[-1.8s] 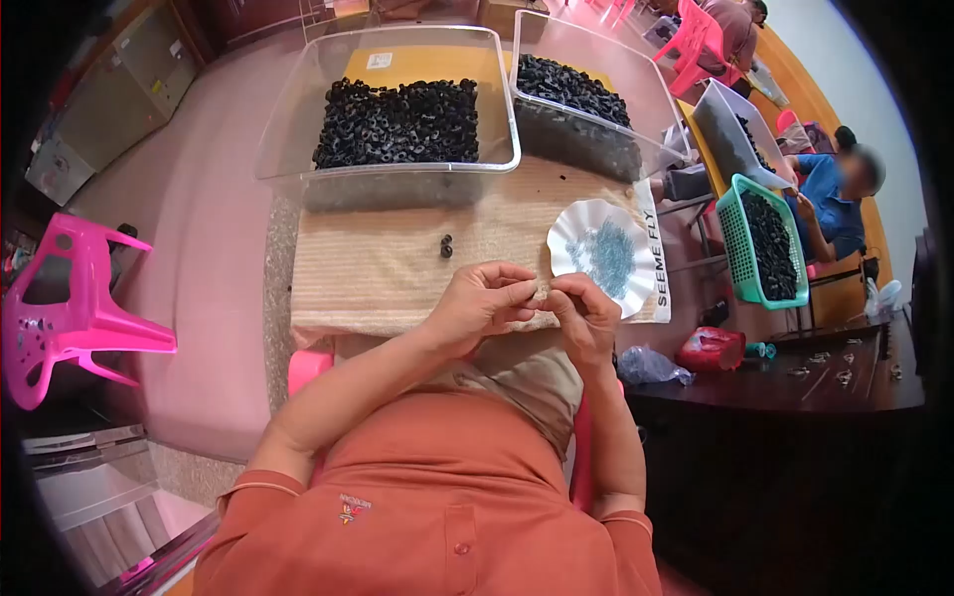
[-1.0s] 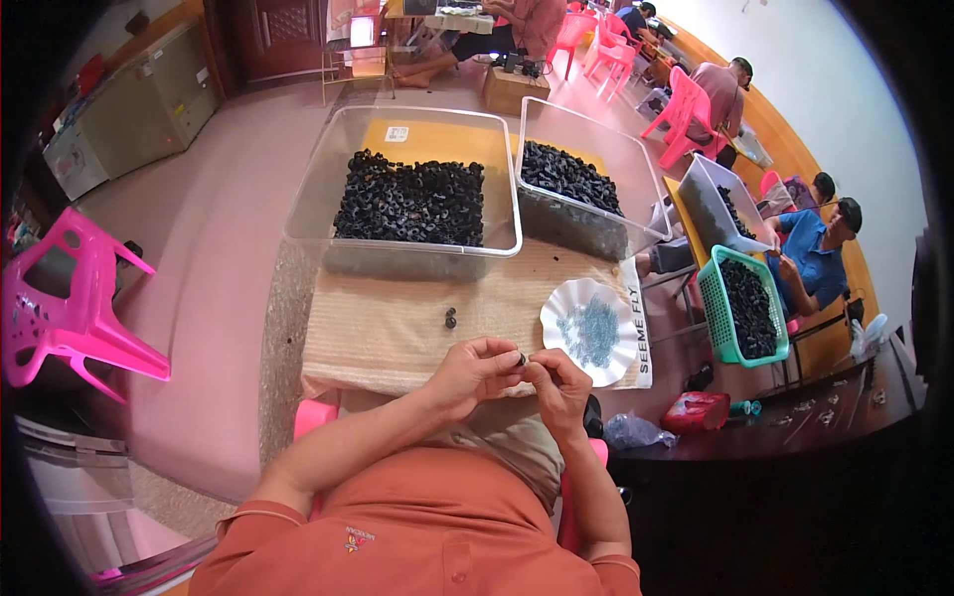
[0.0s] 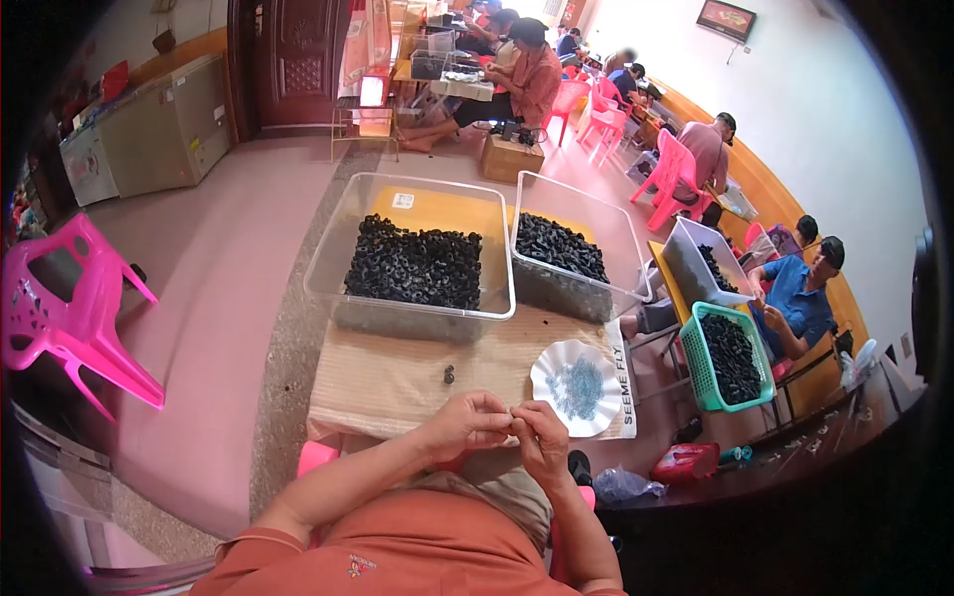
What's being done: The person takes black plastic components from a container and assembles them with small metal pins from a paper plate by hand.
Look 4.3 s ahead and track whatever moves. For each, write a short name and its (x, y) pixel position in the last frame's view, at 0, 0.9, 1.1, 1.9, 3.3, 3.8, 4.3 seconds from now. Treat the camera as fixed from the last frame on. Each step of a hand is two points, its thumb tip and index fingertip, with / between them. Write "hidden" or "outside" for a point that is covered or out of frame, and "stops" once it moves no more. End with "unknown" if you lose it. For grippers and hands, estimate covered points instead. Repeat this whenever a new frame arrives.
round black plastic component: (513, 419) (474, 421) (473, 416) (465, 411) stops
small black plastic piece: (450, 368) (450, 368) (450, 368) (461, 373) (465, 404) stops
left hand: (506, 419)/(504, 416) (472, 429)/(479, 413) (470, 425)/(475, 413) (464, 419)/(465, 406) (459, 412)/(459, 404) stops
right hand: (516, 421)/(515, 412) (485, 400)/(482, 392) (469, 391)/(463, 375) (464, 378)/(464, 370) (472, 404)/(471, 393) (469, 409)/(467, 403) (469, 413)/(470, 407)

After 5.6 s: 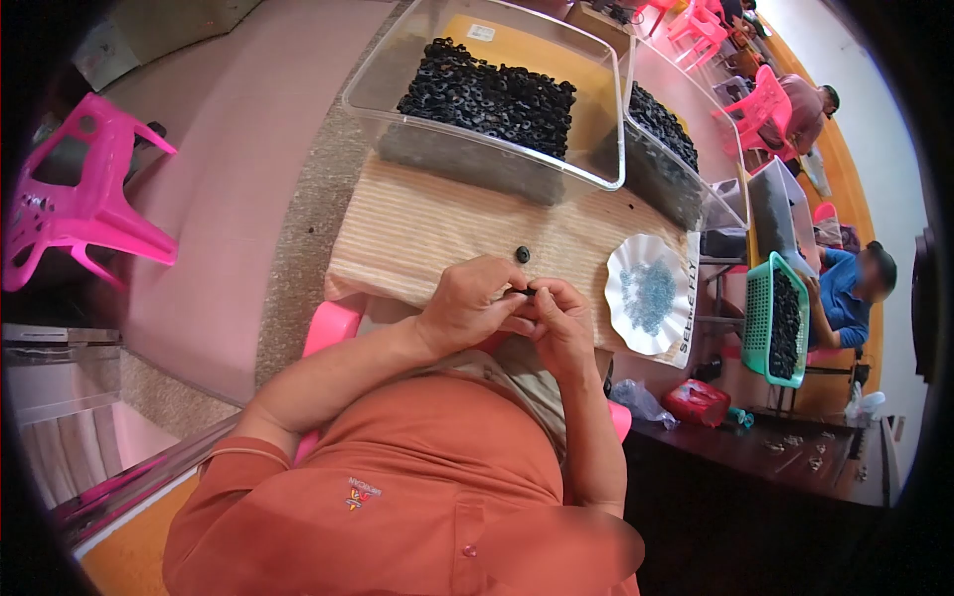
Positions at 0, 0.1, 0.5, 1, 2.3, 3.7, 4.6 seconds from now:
round black plastic component: (520, 292) (520, 293) (529, 296) (530, 296) (589, 282) (590, 279) (623, 251)
right hand: (543, 292)/(531, 286) (544, 292)/(532, 287) (542, 294)/(532, 290) (538, 291)/(533, 274) (602, 273)/(594, 275) (607, 266)/(596, 268) (620, 253)/(624, 247)

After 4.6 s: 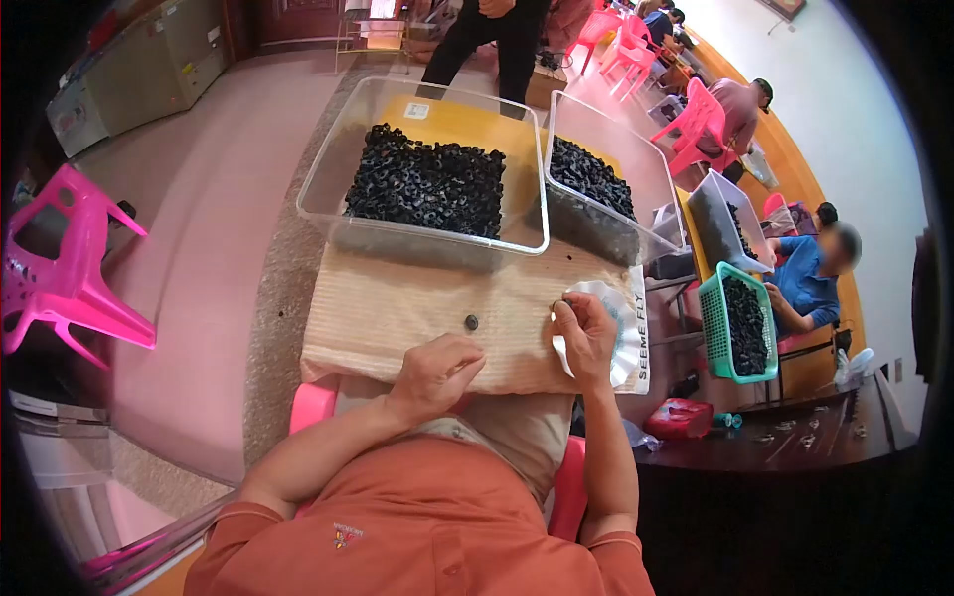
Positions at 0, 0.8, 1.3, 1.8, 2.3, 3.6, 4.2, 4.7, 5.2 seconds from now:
round black plastic component: (471, 322) (471, 322) (473, 323) (474, 345) (480, 353) (481, 364) stops
small metal pin: hidden hidden hidden hidden hidden hidden hidden (585, 330) (514, 350)
left hand: (478, 361)/(478, 354) (473, 360)/(474, 350) (461, 339)/(462, 330) (467, 343)/(468, 329) (473, 351)/(476, 340) (481, 370)/(480, 365) (482, 370)/(481, 364) stops
right hand: (557, 306)/(561, 300) (563, 244)/(564, 240) (470, 332)/(480, 320) (468, 357)/(471, 336) (480, 364)/(483, 341) (578, 344)/(579, 334) (583, 342)/(580, 333) (585, 334)/(589, 329) (515, 355)/(514, 353)

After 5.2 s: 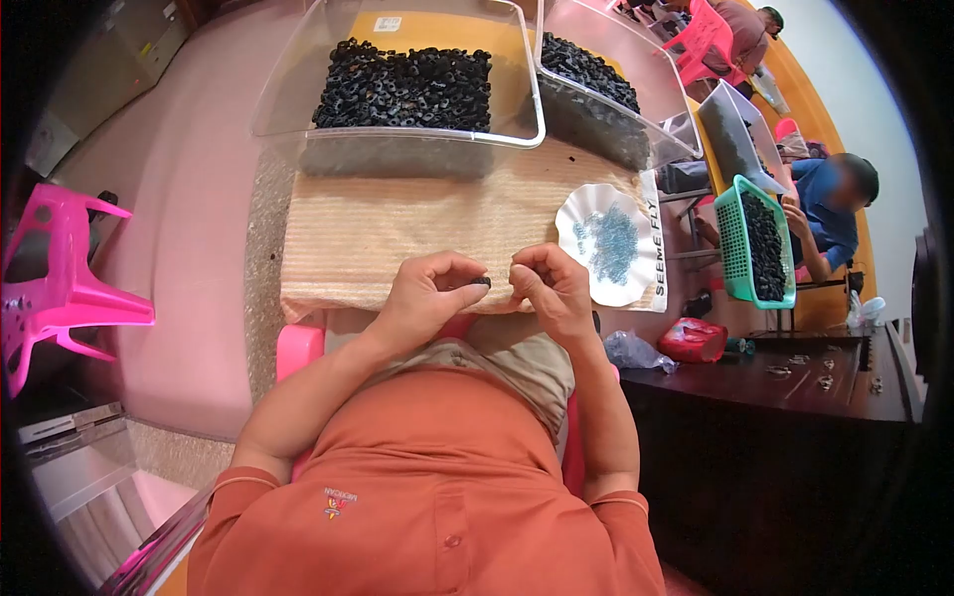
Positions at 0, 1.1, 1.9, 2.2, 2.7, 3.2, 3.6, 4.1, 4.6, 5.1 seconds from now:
small metal pin: (513, 262) (487, 279) (484, 276) hidden hidden hidden hidden hidden hidden hidden
right hand: (514, 268)/(513, 266) (490, 274)/(489, 280) (490, 282)/(485, 276) (478, 294)/(483, 275) (490, 308)/(486, 288) (523, 131)/(524, 117) (444, 155)/(435, 140) (437, 134)/(434, 135) (440, 139)/(437, 136) (436, 144)/(432, 140)

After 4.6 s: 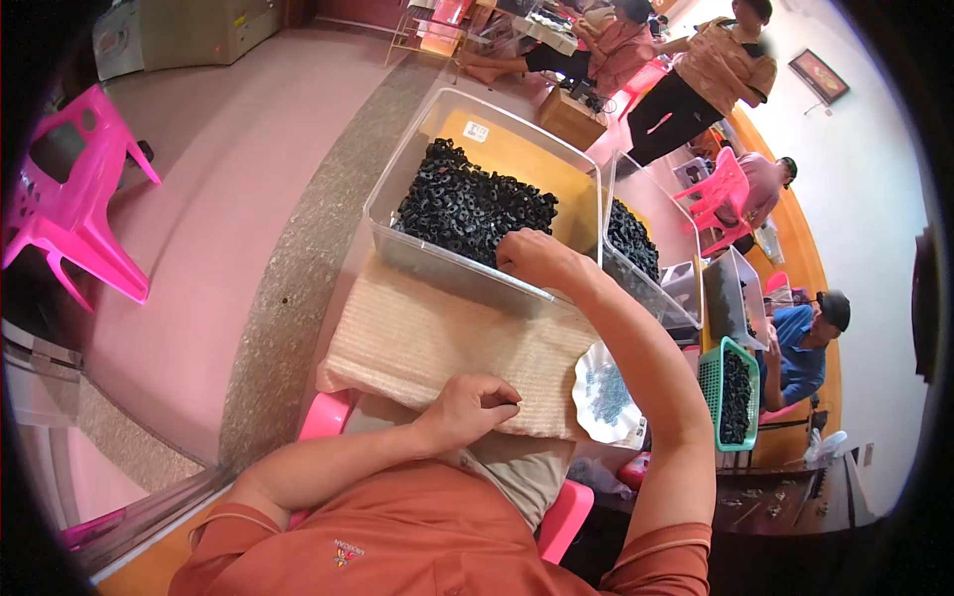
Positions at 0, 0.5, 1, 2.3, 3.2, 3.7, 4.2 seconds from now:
small black plastic piece: hidden hidden hidden hidden (530, 373) (517, 387) (516, 395)
right hand: (507, 274)/(503, 269) (501, 276)/(497, 271) (503, 276)/(494, 269) (534, 228)/(533, 209) (526, 384)/(528, 370) (518, 394)/(518, 383) (516, 402)/(519, 395)

